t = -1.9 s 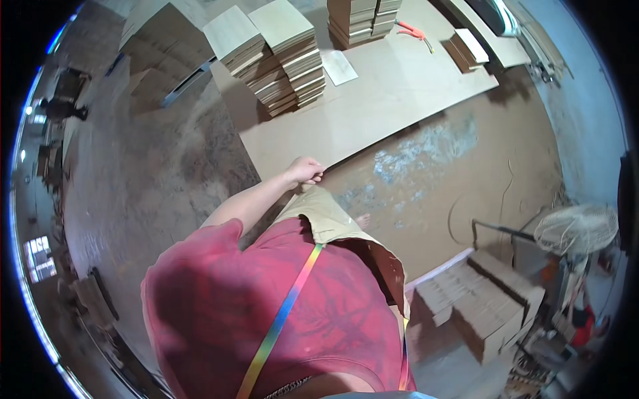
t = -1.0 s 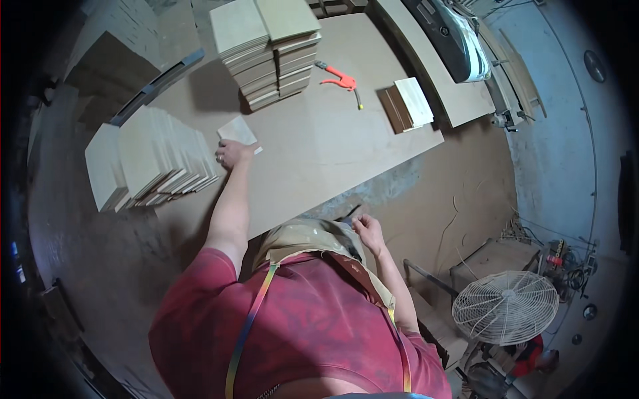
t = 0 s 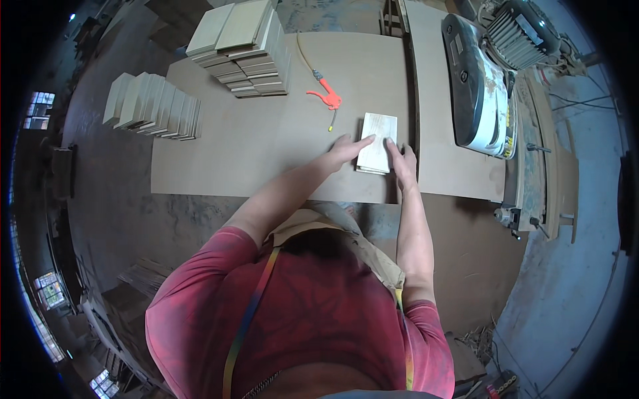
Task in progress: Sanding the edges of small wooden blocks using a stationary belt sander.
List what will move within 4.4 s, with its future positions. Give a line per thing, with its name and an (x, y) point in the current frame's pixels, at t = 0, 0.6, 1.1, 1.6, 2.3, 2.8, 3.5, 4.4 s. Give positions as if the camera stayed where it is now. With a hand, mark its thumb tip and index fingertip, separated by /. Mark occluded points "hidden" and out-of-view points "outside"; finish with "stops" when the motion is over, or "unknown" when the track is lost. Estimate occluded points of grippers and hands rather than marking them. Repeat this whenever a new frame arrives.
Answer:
stack of small wooden boards: (376, 146) (377, 149) (370, 156) (422, 164) (444, 161) stops
small wooden board: (377, 141) (377, 144) (374, 153) (441, 169) (463, 155) (467, 160) (500, 177) hidden
small wooden board: hidden hidden hidden hidden hidden hidden (456, 166) (472, 167)
left hand: (367, 142)/(359, 146) (375, 131)/(375, 140) (361, 139)/(364, 148) (414, 149)/(417, 147) (445, 148)/(420, 141) (445, 138)/(436, 142) (441, 139)/(435, 136) (445, 132)/(441, 143)
right hand: (391, 145)/(397, 148) (390, 134)/(378, 139) (382, 141)/(369, 148) (438, 155)/(420, 150) (452, 173)/(467, 156) (451, 181)/(467, 167) (478, 184)/(489, 178) (457, 182)/(476, 165)

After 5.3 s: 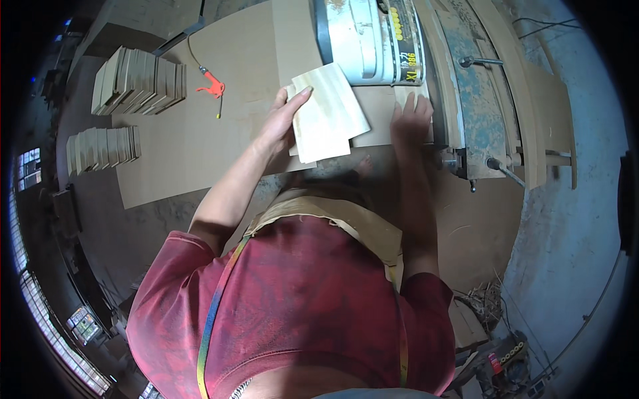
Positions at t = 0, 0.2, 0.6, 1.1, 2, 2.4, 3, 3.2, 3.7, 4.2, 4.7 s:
small wooden board: (334, 102) (340, 101) (400, 128) (414, 109) hidden hidden hidden hidden hidden hidden hidden
small wooden board: hidden hidden (329, 120) (332, 117) (413, 126) hidden hidden hidden hidden hidden hidden
small wooden board: hidden hidden hidden hidden (325, 118) (339, 115) (412, 127) (413, 109) hidden hidden hidden
small wooden board: hidden hidden hidden hidden hidden hidden (327, 122) (329, 119) (339, 116) hidden hidden
small wooden board: hidden hidden hidden hidden hidden hidden hidden hidden hidden (359, 120) (395, 122)
left hand: (309, 93)/(308, 95) (311, 88)/(310, 91) (306, 96)/(308, 93) (309, 95)/(308, 86) (304, 99)/(308, 92) (312, 92)/(312, 90) (304, 98)/(310, 94) (308, 96)/(310, 92) (305, 86)/(314, 91) (297, 86)/(316, 93) (300, 94)/(311, 91)
right hand: (400, 110)/(413, 100) (361, 113)/(377, 93) (389, 148)/(407, 132) (396, 104)/(413, 97) (399, 138)/(417, 126) (355, 116)/(371, 94) (391, 141)/(412, 123) (399, 117)/(412, 102) (323, 139)/(343, 110) (346, 146)/(363, 117) (376, 144)/(391, 127)

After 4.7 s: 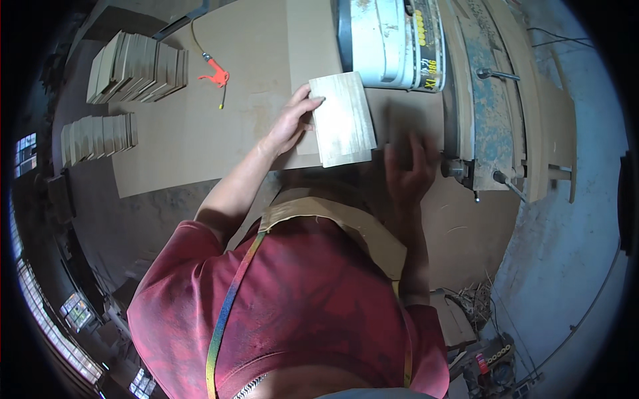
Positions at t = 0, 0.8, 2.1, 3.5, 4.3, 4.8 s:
small wooden board: (344, 115) (395, 128) hidden hidden hidden hidden
small wooden board: hidden hidden hidden hidden (344, 114) (426, 114)
left hand: (314, 92)/(323, 89) (333, 98)/(331, 86) (336, 103)/(333, 88) (319, 85)/(330, 79) (306, 90)/(324, 82) (332, 105)/(330, 87)
right hand: (388, 150)/(405, 134) (378, 154)/(404, 131) (404, 111)/(421, 99) (336, 140)/(356, 112) (335, 137)/(352, 106) (409, 128)/(425, 116)

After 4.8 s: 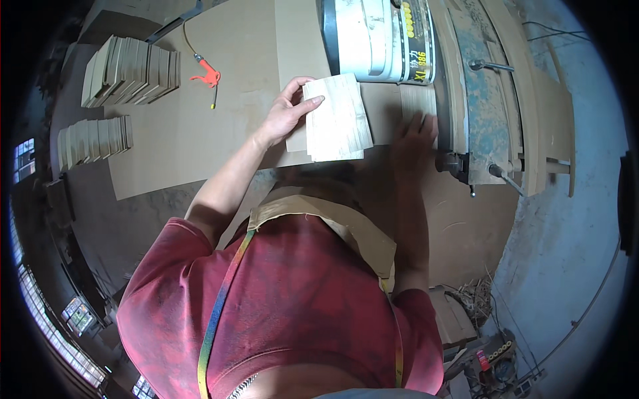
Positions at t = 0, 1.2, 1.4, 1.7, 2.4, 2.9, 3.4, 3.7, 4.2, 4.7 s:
small wooden board: hidden (346, 110) (377, 117) (418, 108) hidden hidden hidden hidden hidden hidden
small wooden board: hidden hidden (336, 121) (344, 118) (386, 119) (418, 104) hidden hidden hidden hidden
small wooden board: hidden hidden hidden hidden (337, 122) (352, 116) (393, 125) hidden hidden hidden
small wooden board: hidden hidden hidden hidden hidden hidden (337, 121) (337, 116) (419, 106) hidden
small wooden board: hidden hidden hidden hidden hidden hidden hidden hidden (341, 114) (379, 113)
left hand: (321, 101)/(319, 83) (326, 97)/(321, 83) (322, 93)/(320, 81) (326, 105)/(324, 87) (319, 100)/(321, 85) (330, 99)/(322, 86) (316, 89)/(323, 85) (300, 84)/(321, 81) (321, 110)/(321, 87) (338, 101)/(331, 82)
right hand: (401, 122)/(417, 110) (338, 131)/(360, 104) (358, 142)/(386, 119) (399, 120)/(420, 107) (369, 140)/(392, 121) (355, 120)/(376, 98) (370, 141)/(396, 118) (324, 137)/(343, 107) (407, 122)/(417, 110) (363, 136)/(385, 113)

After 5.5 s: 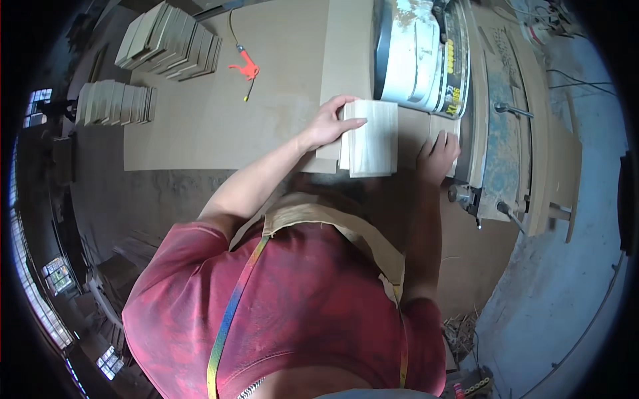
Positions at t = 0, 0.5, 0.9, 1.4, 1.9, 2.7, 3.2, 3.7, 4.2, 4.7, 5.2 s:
small wooden board: (376, 137) (425, 155) (443, 134) hidden hidden hidden hidden hidden hidden hidden hidden
small wooden board: hidden (373, 138) (386, 137) (441, 153) (445, 125) hidden hidden hidden hidden hidden hidden
small wooden board: hidden hidden hidden (371, 137) (393, 138) hidden hidden hidden hidden hidden hidden
small wooden board: hidden hidden hidden hidden hidden (374, 130) (404, 143) (445, 134) hidden hidden hidden
small wooden board: hidden hidden hidden hidden hidden hidden (365, 133) (382, 136) (386, 136) (443, 135) hidden
left hand: (361, 122)/(359, 104) (363, 121)/(357, 105) (366, 123)/(361, 109) (359, 122)/(358, 108) (366, 122)/(359, 98) (356, 104)/(354, 95) (348, 115)/(355, 96) (367, 126)/(369, 102) (360, 122)/(363, 102) (367, 127)/(369, 105) (363, 121)/(366, 103)
right hand: (426, 144)/(443, 132) (402, 170)/(424, 158) (416, 130)/(431, 121) (418, 163)/(439, 151) (372, 156)/(399, 136) (352, 149)/(374, 129) (382, 162)/(403, 141) (404, 135)/(422, 123) (371, 160)/(393, 143) (414, 131)/(432, 121) (361, 154)/(385, 137)

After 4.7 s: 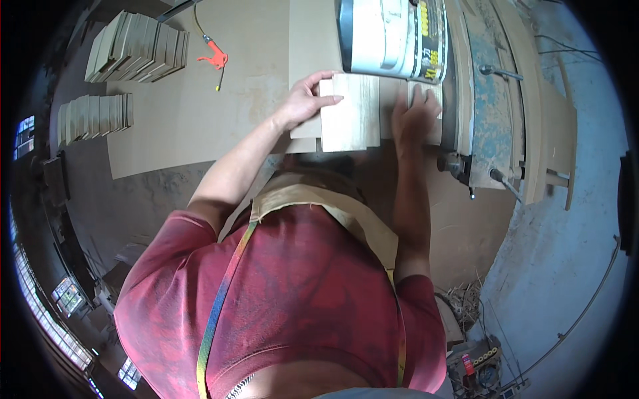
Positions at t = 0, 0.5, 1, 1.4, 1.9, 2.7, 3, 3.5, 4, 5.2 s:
small wooden board: (356, 110) (351, 105) (424, 113) (427, 103) hidden hidden hidden hidden hidden hidden
small wooden board: hidden hidden (351, 108) (357, 107) (361, 106) (354, 110) (393, 121) (425, 96) hidden hidden
small wooden board: hidden hidden hidden hidden hidden hidden (344, 111) (358, 106) (427, 106) hidden
small wooden board: hidden hidden hidden hidden hidden hidden hidden hidden (348, 108) (370, 121)
left hand: (341, 100)/(342, 77) (336, 95)/(338, 76) (336, 101)/(336, 81) (343, 99)/(339, 83) (346, 92)/(340, 81) (340, 97)/(338, 83) (332, 94)/(331, 79) (337, 94)/(335, 80) (333, 94)/(332, 85) (332, 93)/(327, 81)
right hand: (393, 99)/(412, 87) (336, 129)/(360, 108) (408, 111)/(420, 101) (412, 109)/(425, 99) (396, 100)/(413, 89) (379, 106)/(397, 91) (375, 141)/(399, 124) (363, 108)/(381, 92) (408, 114)/(426, 103) (354, 142)/(377, 125)

